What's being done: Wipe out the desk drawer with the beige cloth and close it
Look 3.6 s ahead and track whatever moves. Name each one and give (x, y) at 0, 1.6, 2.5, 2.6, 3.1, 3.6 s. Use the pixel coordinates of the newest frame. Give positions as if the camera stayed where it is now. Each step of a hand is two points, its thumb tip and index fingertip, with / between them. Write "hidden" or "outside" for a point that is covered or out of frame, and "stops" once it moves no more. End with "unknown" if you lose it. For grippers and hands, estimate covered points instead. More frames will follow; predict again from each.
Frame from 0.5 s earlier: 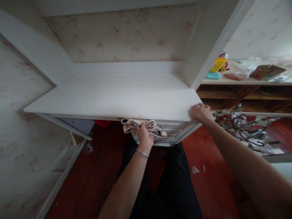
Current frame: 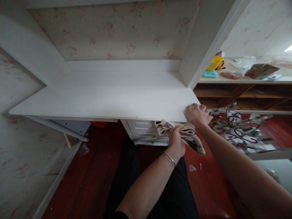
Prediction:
beige patterned cloth: (181, 132) (185, 133) (137, 131) (139, 129) (182, 130) (165, 137)
left hand: (181, 125)/(180, 125) (184, 125)/(188, 126) (137, 126)/(136, 124) (139, 124)/(137, 121) (180, 126)/(183, 125) (164, 131)/(166, 130)

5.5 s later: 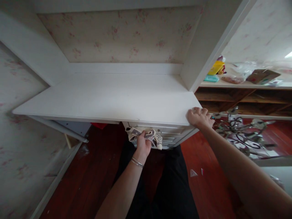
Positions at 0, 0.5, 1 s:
beige patterned cloth: (146, 136) (99, 120) (136, 103)
left hand: (146, 130)/(146, 128) (118, 122)/(103, 118) (142, 111)/(148, 106)

